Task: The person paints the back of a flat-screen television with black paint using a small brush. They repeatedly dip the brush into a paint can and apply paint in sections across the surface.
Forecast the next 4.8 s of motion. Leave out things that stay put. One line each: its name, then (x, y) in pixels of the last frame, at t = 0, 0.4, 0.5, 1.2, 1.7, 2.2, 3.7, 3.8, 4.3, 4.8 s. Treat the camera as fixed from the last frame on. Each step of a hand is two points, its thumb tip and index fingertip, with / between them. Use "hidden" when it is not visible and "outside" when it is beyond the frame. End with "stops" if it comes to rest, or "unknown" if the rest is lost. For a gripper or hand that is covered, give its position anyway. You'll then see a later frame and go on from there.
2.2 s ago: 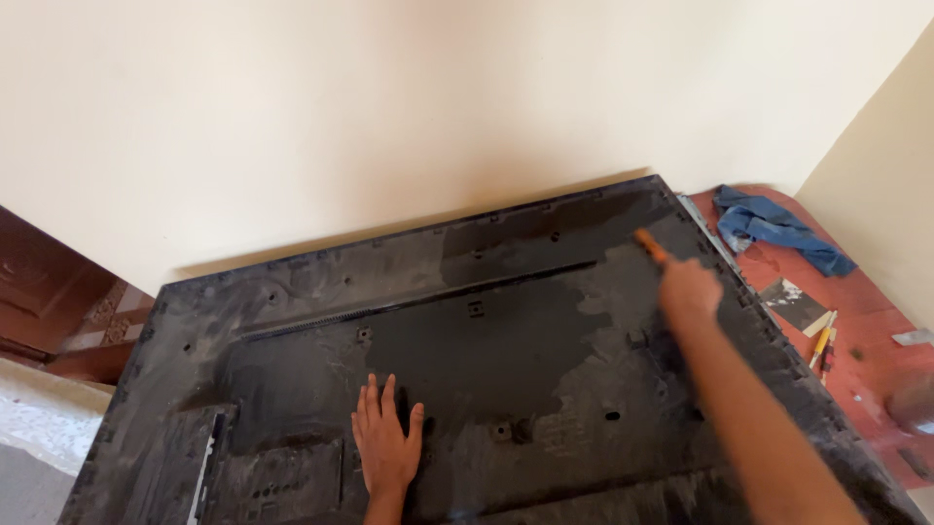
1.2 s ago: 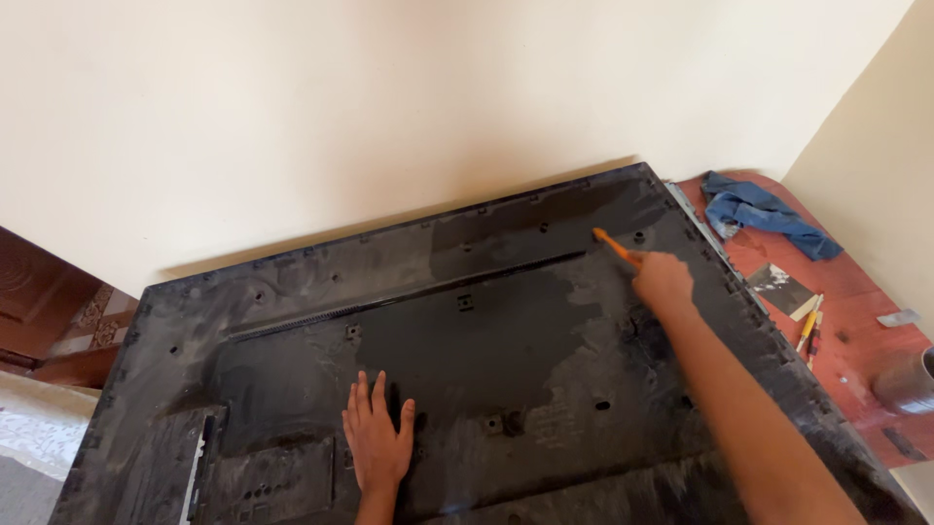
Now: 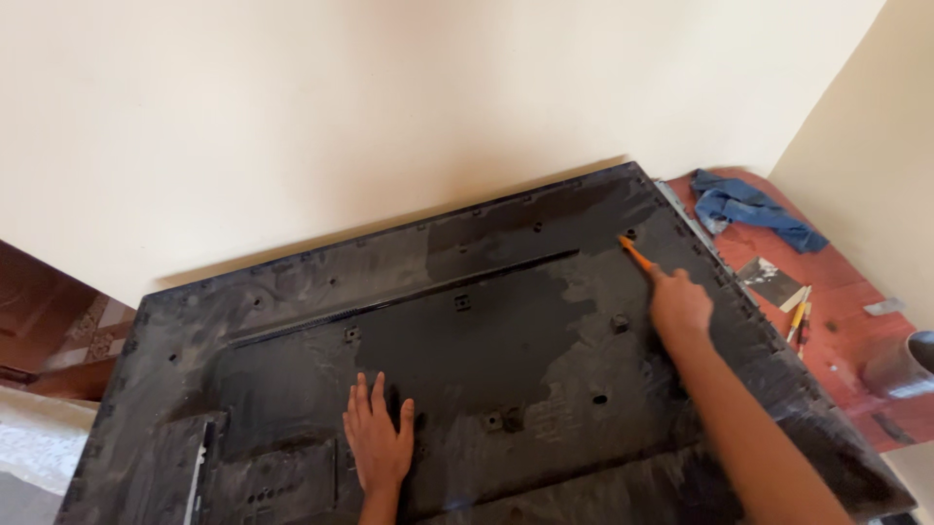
orange toothbrush: (639, 258) (660, 247) (647, 240) (665, 245) (615, 279) (653, 273) (540, 293) (537, 291) (545, 291) (680, 257)
right hand: (665, 289)/(654, 266) (675, 280)/(665, 257) (669, 267)/(659, 248) (685, 278)/(675, 252) (636, 311)/(640, 300) (666, 301)/(658, 280) (573, 317)/(563, 304) (571, 313)/(564, 303) (581, 315)/(576, 306) (696, 292)/(687, 276)

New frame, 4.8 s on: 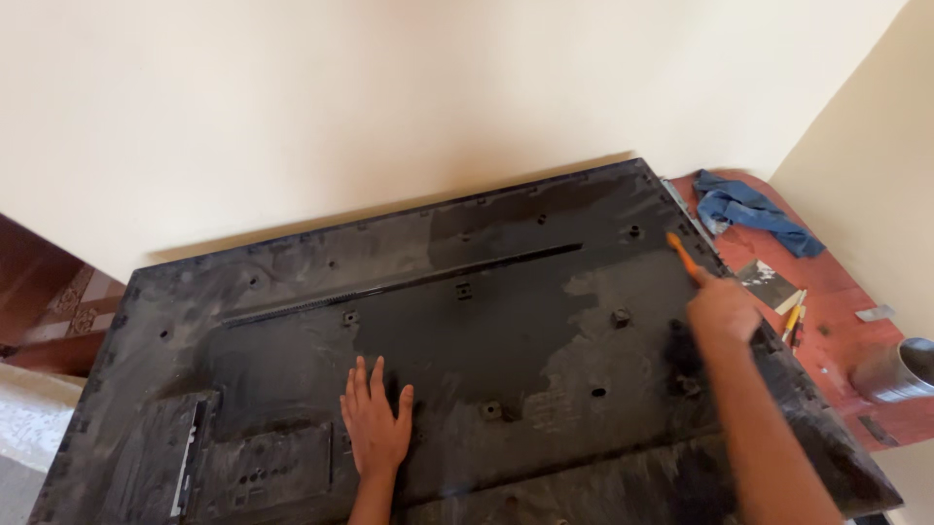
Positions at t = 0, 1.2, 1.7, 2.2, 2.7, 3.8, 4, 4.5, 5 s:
orange toothbrush: (686, 258) (678, 276) (638, 288) (601, 303) (579, 320) (614, 289) (599, 284) (613, 258) (636, 245)
right hand: (700, 294)/(691, 277) (693, 318)/(686, 295) (656, 321)/(659, 314) (632, 336)/(626, 320) (615, 345)/(602, 325) (637, 327)/(640, 309) (629, 302)/(619, 282) (633, 280)/(626, 264) (650, 272)/(648, 250)

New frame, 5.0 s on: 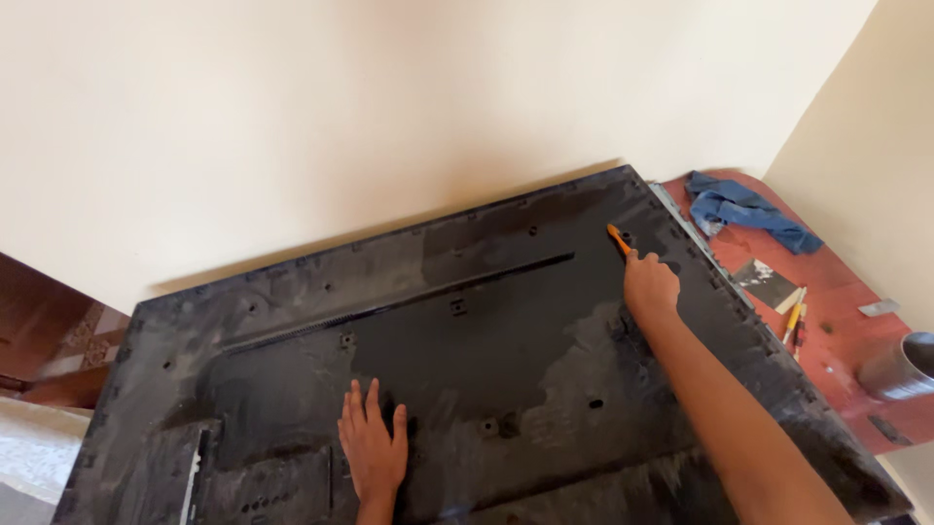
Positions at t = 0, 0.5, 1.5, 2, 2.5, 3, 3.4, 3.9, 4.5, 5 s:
orange toothbrush: (623, 245) (646, 251) (697, 269) (675, 262) (671, 275) (684, 269) (644, 308) (654, 303) (608, 322) (579, 354)
right hand: (638, 271)/(636, 250) (672, 286)/(662, 257) (722, 314)/(710, 282) (689, 307)/(683, 274) (701, 313)/(687, 281) (708, 310)/(695, 282) (677, 344)/(659, 320) (675, 344)/(674, 328) (629, 356)/(617, 336) (618, 380)/(603, 355)

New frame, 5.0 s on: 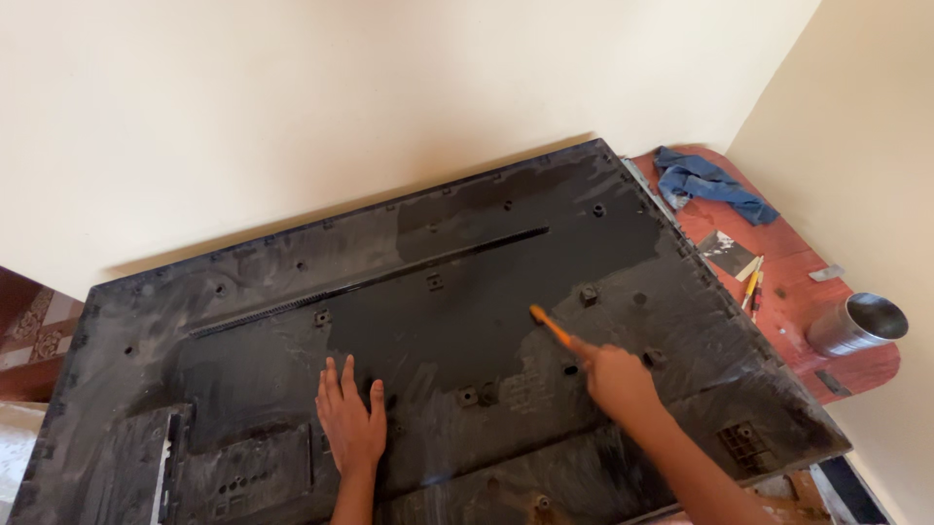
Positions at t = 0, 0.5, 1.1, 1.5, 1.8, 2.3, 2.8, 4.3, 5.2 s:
orange toothbrush: (559, 332) (590, 313) (592, 320) (628, 345) (612, 309) (611, 303) (620, 287) (656, 278) (680, 265)
right hand: (597, 356)/(582, 333) (621, 359)/(604, 325) (623, 374)/(610, 331) (666, 394)/(647, 358) (639, 342)/(629, 319) (640, 329)/(626, 309) (670, 298)/(643, 286) (675, 312)/(665, 293) (693, 307)/(685, 287)

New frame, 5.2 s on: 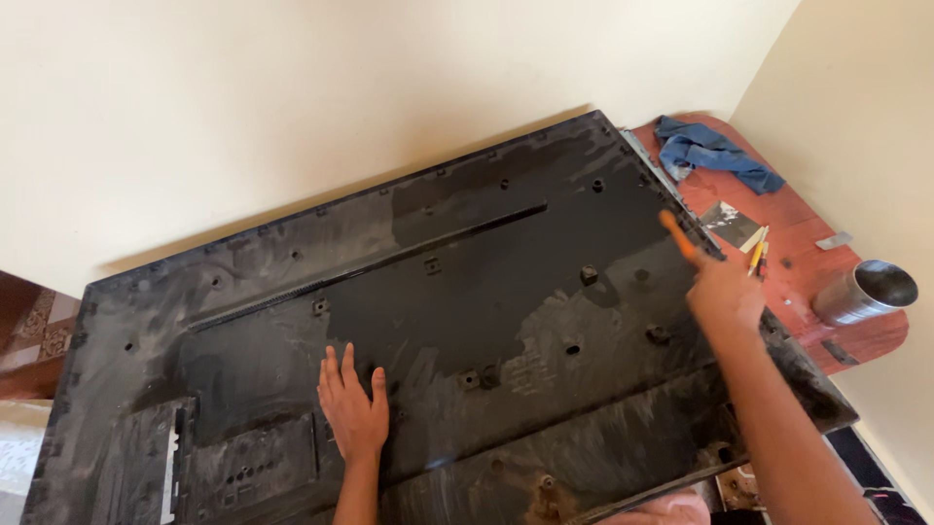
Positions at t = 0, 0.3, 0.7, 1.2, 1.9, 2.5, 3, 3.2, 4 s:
orange toothbrush: (682, 239) (677, 262) (628, 287) (652, 272) (691, 239) (659, 276) (587, 331) (654, 306) (594, 316)
right hand: (695, 283)/(687, 262) (693, 304)/(693, 289) (662, 320)/(657, 304) (688, 307)/(673, 281) (713, 289)/(702, 252) (687, 315)/(675, 293) (622, 367)/(609, 341) (676, 349)/(667, 329) (619, 357)/(607, 331)

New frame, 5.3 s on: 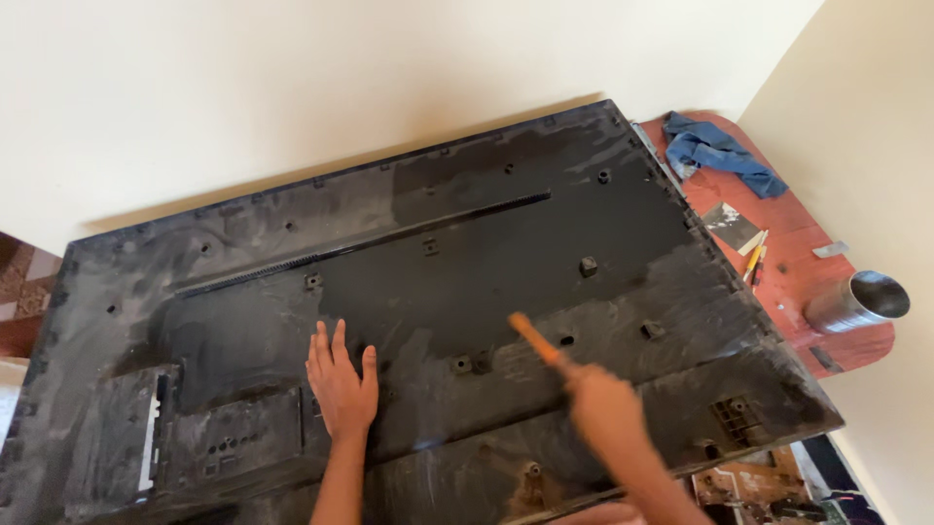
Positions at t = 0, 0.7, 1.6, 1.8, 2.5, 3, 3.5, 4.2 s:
orange toothbrush: (541, 344) (533, 358) (575, 319) (539, 334) (590, 296) (586, 297) (640, 318) (631, 302)
right hand: (578, 384)/(574, 374) (575, 397)/(566, 374) (604, 362)/(596, 343) (576, 370)/(570, 352) (614, 339)/(605, 305) (615, 344)/(602, 308) (664, 355)/(656, 326) (656, 342)/(648, 313)

